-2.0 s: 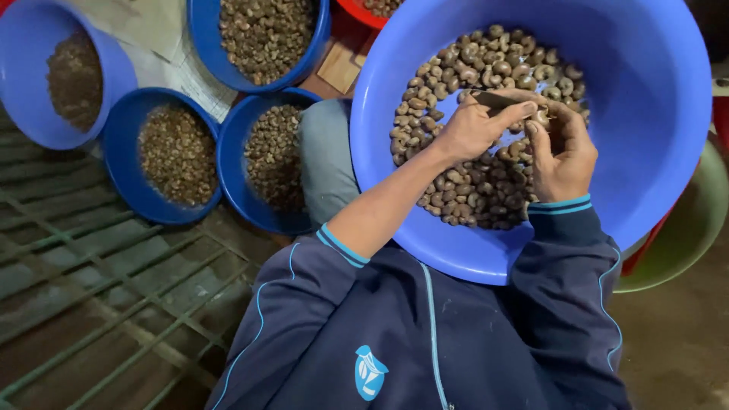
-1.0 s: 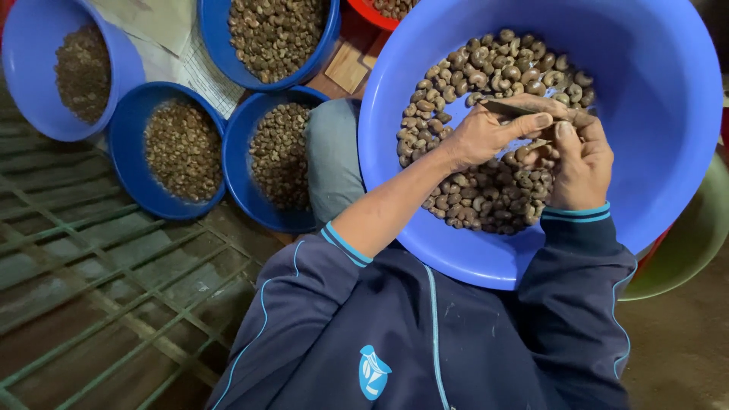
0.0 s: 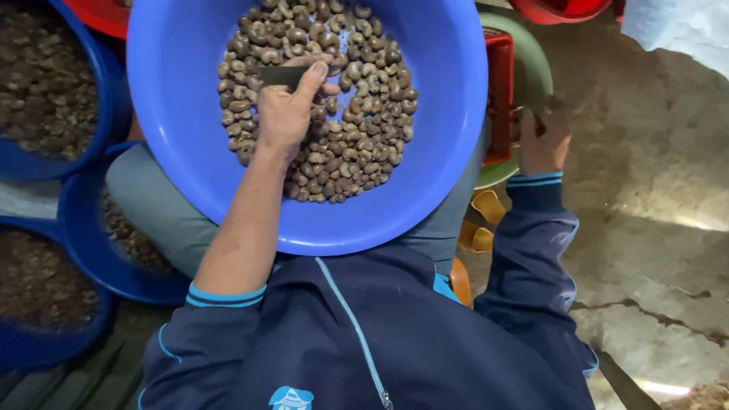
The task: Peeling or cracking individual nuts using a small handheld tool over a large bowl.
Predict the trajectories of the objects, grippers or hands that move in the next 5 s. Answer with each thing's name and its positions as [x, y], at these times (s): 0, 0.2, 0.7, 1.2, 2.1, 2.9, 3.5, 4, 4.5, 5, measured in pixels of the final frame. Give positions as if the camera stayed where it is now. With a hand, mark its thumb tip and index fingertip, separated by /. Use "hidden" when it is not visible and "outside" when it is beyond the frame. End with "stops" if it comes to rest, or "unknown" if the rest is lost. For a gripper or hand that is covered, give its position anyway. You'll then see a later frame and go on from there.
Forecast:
small dark knife: [290, 75] [297, 73] [290, 67] [311, 79] [313, 80] [284, 71] [309, 81] [303, 81] [317, 90] [313, 88]
brown cashew nut: hidden hidden hidden hidden hidden hidden hidden [350, 108] [363, 86] [362, 85]
left hand: [320, 70]/[327, 59] [326, 69]/[331, 60] [312, 57]/[313, 46] [339, 74]/[349, 62] [346, 78]/[351, 65] [315, 64]/[320, 53] [331, 73]/[337, 63] [328, 74]/[332, 61] [346, 89]/[353, 72] [351, 81]/[357, 75]
right hand: [526, 112]/[539, 99] [521, 95]/[532, 73] [334, 132]/[326, 115] [367, 81]/[369, 56] [366, 89]/[364, 62] [514, 92]/[522, 72] [367, 141]/[363, 124] [350, 114]/[354, 110] [367, 91]/[368, 80] [366, 91]/[368, 74]

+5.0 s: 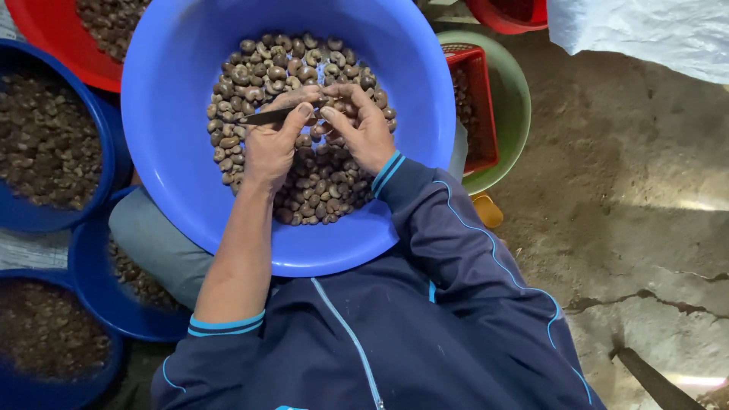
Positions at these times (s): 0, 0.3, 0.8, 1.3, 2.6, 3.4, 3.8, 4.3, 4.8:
left hand: [308, 104]/[313, 97] [310, 103]/[315, 95] [310, 104]/[314, 97] [307, 101]/[314, 93] [291, 94]/[299, 89] [289, 93]/[293, 81] [312, 104]/[319, 91] [310, 103]/[317, 92] [299, 95]/[304, 90]
right hand: [328, 110]/[328, 94] [328, 109]/[328, 98] [326, 110]/[331, 100] [333, 101]/[327, 106] [493, 113]/[510, 103] [336, 144]/[332, 130] [333, 111]/[335, 93] [326, 114]/[338, 98] [465, 103]/[481, 96]

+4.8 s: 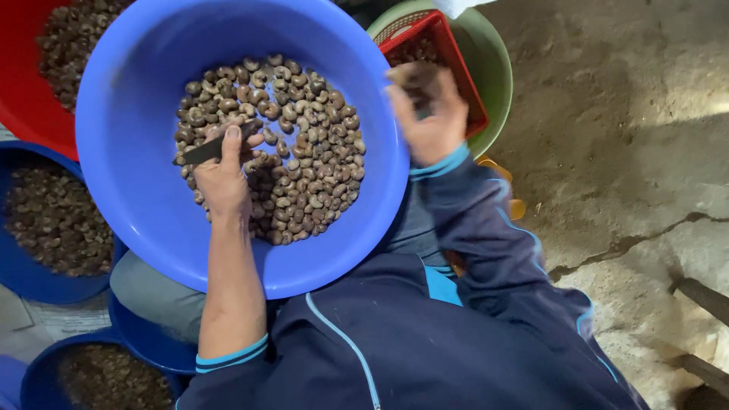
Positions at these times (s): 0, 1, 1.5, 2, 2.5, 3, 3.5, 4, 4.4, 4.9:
small dark knife: [213, 147] [222, 149] [226, 153] [229, 153] [229, 153] [226, 156] [223, 156] [218, 154] [214, 156] [211, 155]
brown cashew nut: hidden hidden [281, 130] [272, 129] [273, 130] [270, 134] [271, 124] [279, 126] [277, 128] [379, 73]
left hand: [233, 131]/[239, 124] [243, 135]/[246, 128] [254, 138]/[254, 128] [256, 141]/[258, 133] [256, 138]/[259, 129] [253, 138]/[255, 130] [248, 137]/[252, 128] [244, 135]/[248, 124] [241, 136]/[246, 126] [239, 131]/[241, 125]
right hand: [385, 88]/[397, 76] [329, 122]/[326, 109] [289, 136]/[284, 117] [276, 142]/[266, 118] [274, 140]/[266, 119] [275, 142]/[273, 124] [275, 132]/[265, 114] [269, 135]/[266, 115] [271, 139]/[268, 119] [372, 87]/[376, 63]

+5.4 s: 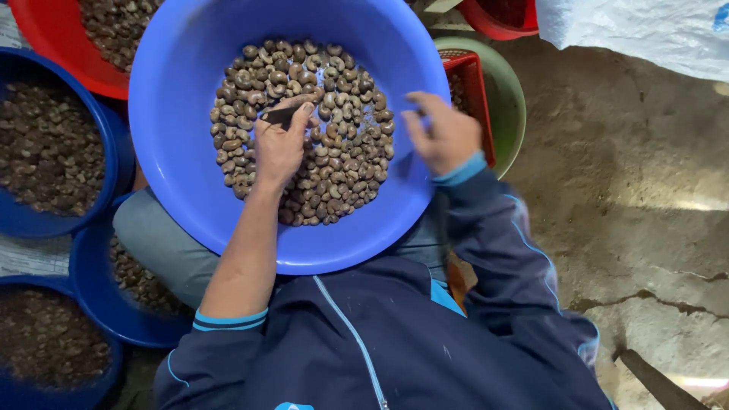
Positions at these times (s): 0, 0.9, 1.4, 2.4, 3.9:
left hand: [310, 103]/[312, 101] [317, 104]/[322, 97] [320, 107]/[325, 99] [325, 108]/[330, 100] [328, 108]/[332, 99]
right hand: [410, 112]/[412, 96] [343, 111]/[345, 104] [342, 108]/[337, 89] [338, 114]/[339, 90] [342, 115]/[342, 100]

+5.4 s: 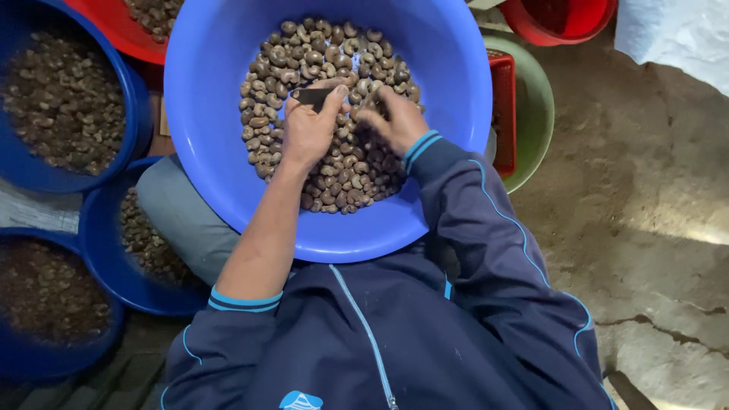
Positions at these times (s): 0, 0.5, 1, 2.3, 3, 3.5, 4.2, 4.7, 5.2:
small dark knife: [317, 97] [316, 101] [317, 100] [339, 96] [310, 93] [317, 95] [324, 97] [321, 97] [299, 90]
brown cashew nut: [359, 112] [365, 94] [368, 99] [382, 93] hidden hidden hidden hidden hidden
left hand: [341, 88]/[343, 84] [351, 94]/[356, 86] [347, 100]/[356, 89] [363, 93]/[369, 85] [336, 88]/[341, 78] [338, 89]/[341, 76] [355, 93]/[364, 82] [355, 93]/[360, 79] [331, 82]/[333, 69]
right hand: [362, 116]/[374, 106] [363, 101]/[364, 85] [368, 103]/[376, 85] [377, 104]/[388, 93] [532, 110]/[553, 101] [376, 120]/[372, 107] [378, 99]/[377, 73] [378, 102]/[380, 78] [528, 90]/[530, 78]

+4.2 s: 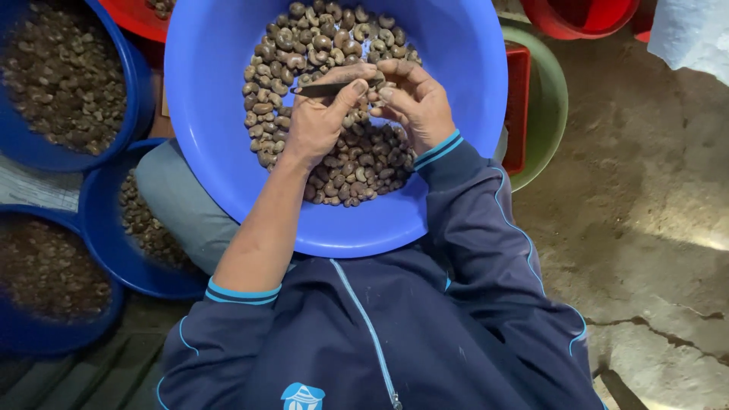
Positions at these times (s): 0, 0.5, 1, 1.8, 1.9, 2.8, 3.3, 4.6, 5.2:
small dark knife: [329, 89] [326, 89] [302, 80] [321, 88] [320, 87] [330, 92] [326, 90] [331, 93] [315, 79]
left hand: [361, 86]/[372, 75] [361, 86]/[368, 72] [337, 73]/[339, 60] [342, 83]/[346, 71] [342, 83]/[347, 70] [359, 90]/[368, 80] [358, 89]/[366, 75] [368, 89]/[373, 79] [349, 70]/[352, 68]
right hand: [385, 93]/[385, 65] [385, 97]/[387, 71] [541, 91]/[544, 79] [412, 103]/[415, 95] [411, 105]/[413, 93] [378, 95]/[372, 67] [370, 104]/[373, 67] [381, 96]/[378, 75] [542, 111]/[538, 101]

